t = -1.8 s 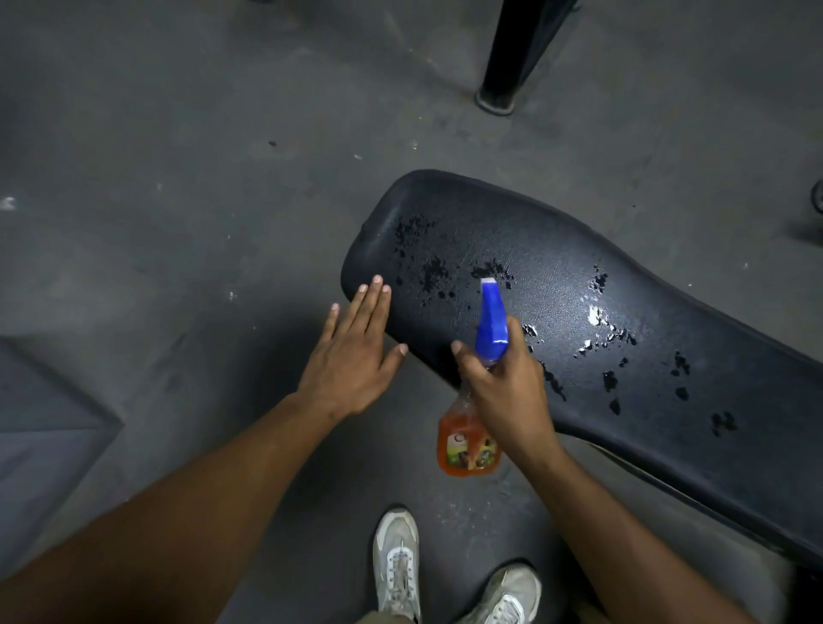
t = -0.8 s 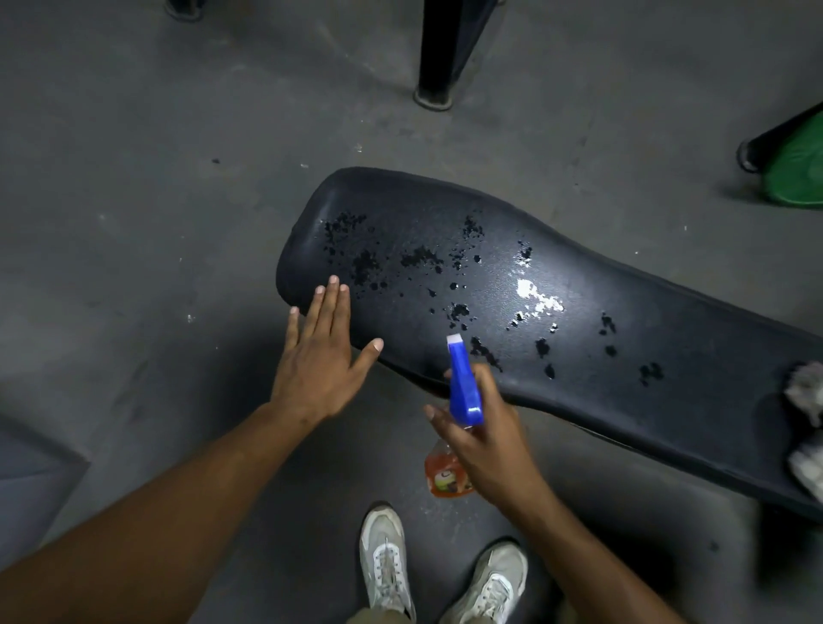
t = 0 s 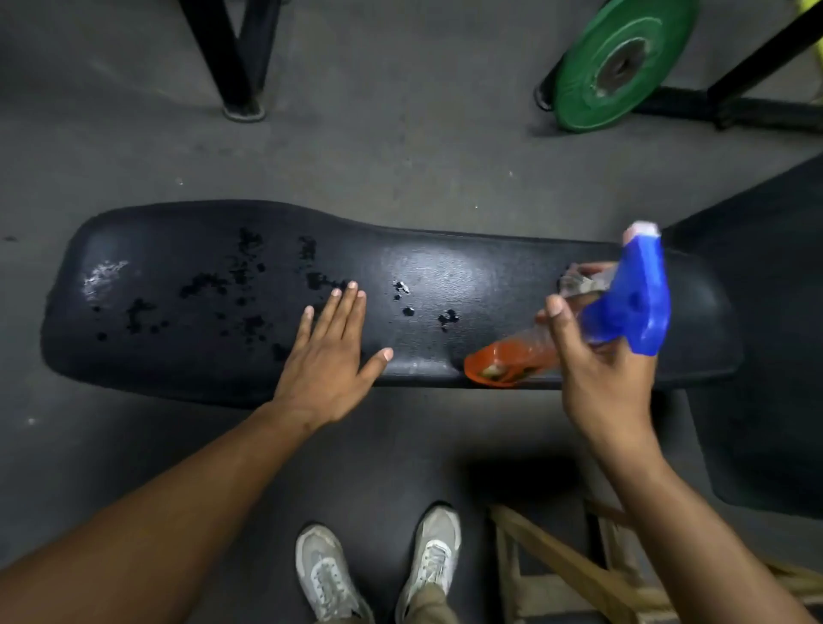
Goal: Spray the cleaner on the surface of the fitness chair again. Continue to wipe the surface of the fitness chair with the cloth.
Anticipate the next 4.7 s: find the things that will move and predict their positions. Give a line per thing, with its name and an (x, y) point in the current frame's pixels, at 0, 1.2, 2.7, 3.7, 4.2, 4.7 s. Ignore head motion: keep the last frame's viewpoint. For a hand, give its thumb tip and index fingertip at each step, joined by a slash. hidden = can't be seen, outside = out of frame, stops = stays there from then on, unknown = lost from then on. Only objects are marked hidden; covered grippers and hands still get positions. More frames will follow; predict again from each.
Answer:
spray bottle of orange cleaner with blue nozzle: (559, 335) (609, 247) (580, 276) stops
grey checked cloth: (579, 282) (579, 282) (613, 328) (430, 305) (333, 331) (359, 287)
left hand: (385, 344)/(356, 286) (509, 322)/(486, 266) (493, 331)/(468, 274) (324, 347)/(284, 293) (267, 342)/(223, 293) (265, 344)/(223, 298)
right hand: (561, 290)/(583, 266) (598, 219)/(636, 200) (595, 351)/(600, 334) (423, 338)/(432, 312) (318, 367)/(313, 316) (335, 293)/(350, 258)

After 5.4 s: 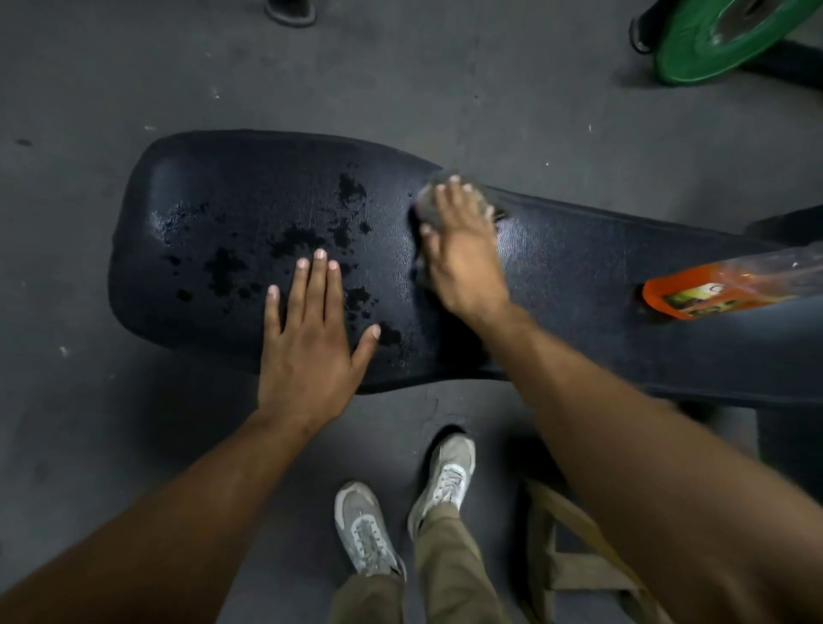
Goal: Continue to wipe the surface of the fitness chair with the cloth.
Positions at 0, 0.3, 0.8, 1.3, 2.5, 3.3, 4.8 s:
grey checked cloth: (450, 219) (538, 248) (430, 228) (384, 192) (314, 297) (312, 213) (205, 139)
left hand: (372, 323)/(326, 265) (372, 325)/(326, 264) (372, 323)/(325, 264) (368, 326)/(323, 265) (211, 272)/(148, 218) (211, 273)/(148, 220) (214, 277)/(153, 224)
right hand: (434, 226)/(448, 183) (518, 261)/(533, 219) (412, 264)/(416, 210) (361, 213)/(371, 168) (287, 337)/(299, 281) (299, 235)/(305, 178) (172, 148)/(168, 118)

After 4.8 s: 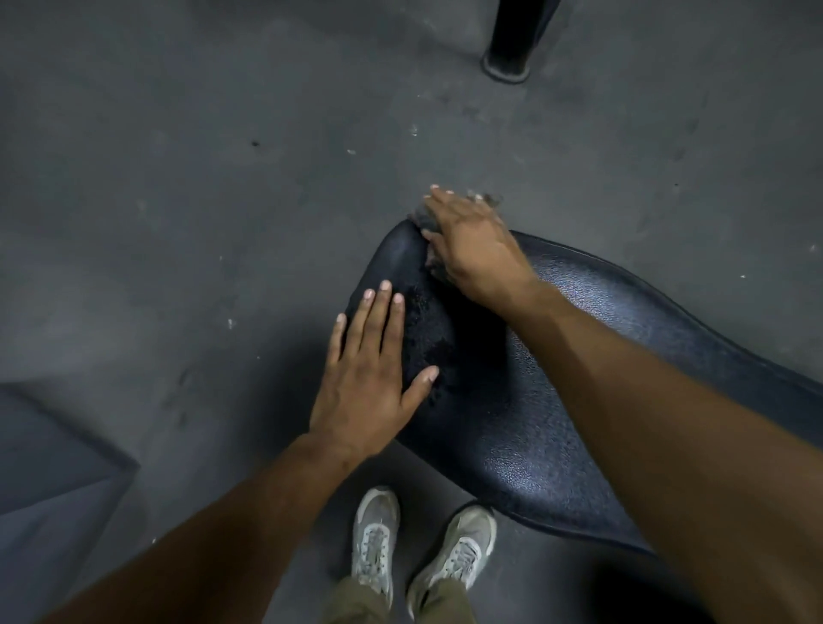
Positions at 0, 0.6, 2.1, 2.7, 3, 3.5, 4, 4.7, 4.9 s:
grey checked cloth: (453, 225) (451, 301) (405, 352) (357, 349) (347, 365) (433, 375) (599, 431) (734, 526) (814, 569)
left hand: (428, 364)/(390, 298) (416, 370)/(392, 292) (371, 255)/(382, 238) (378, 260)/(400, 242) (377, 263)/(396, 242) (377, 320)/(377, 268) (379, 345)/(368, 292) (577, 458)/(582, 383) (638, 501)/(654, 425)
right hand: (425, 231)/(426, 198) (434, 352)/(429, 299) (387, 389)/(394, 332) (340, 409)/(333, 355) (336, 426)/(330, 382) (397, 400)/(418, 350) (565, 447)/(596, 405) (693, 564)/(713, 502) (765, 582)/(789, 533)

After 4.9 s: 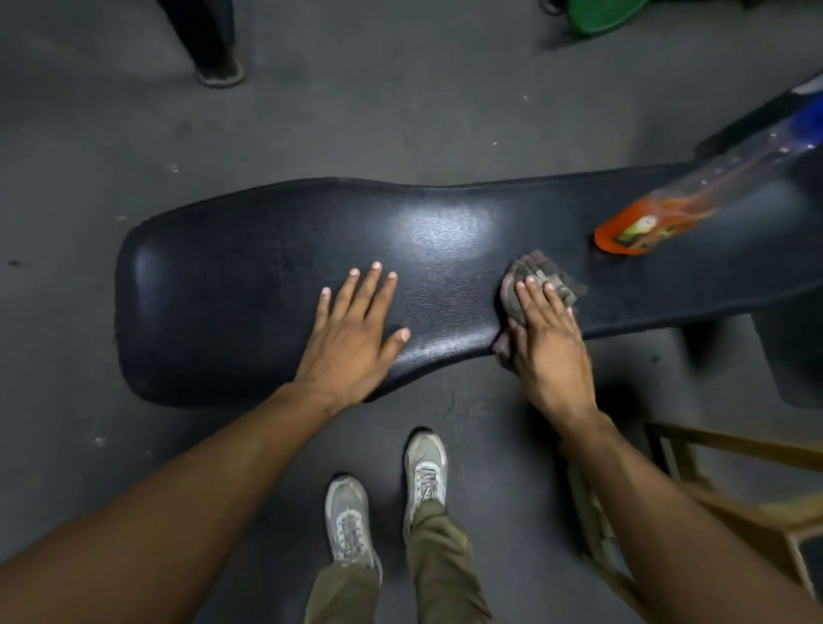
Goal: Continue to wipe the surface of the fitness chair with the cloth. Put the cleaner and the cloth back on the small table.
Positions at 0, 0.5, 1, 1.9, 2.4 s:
spray bottle of orange cleaner with blue nozzle: (714, 187) (714, 187) (636, 186) outside outside
grey checked cloth: (535, 296) (686, 312) (822, 313) outside outside
left hand: (404, 326)/(387, 270) (588, 248)/(567, 165) (745, 198)/(760, 94) outside outside
right hand: (515, 324)/(518, 285) (736, 291)/(707, 271) outside outside outside

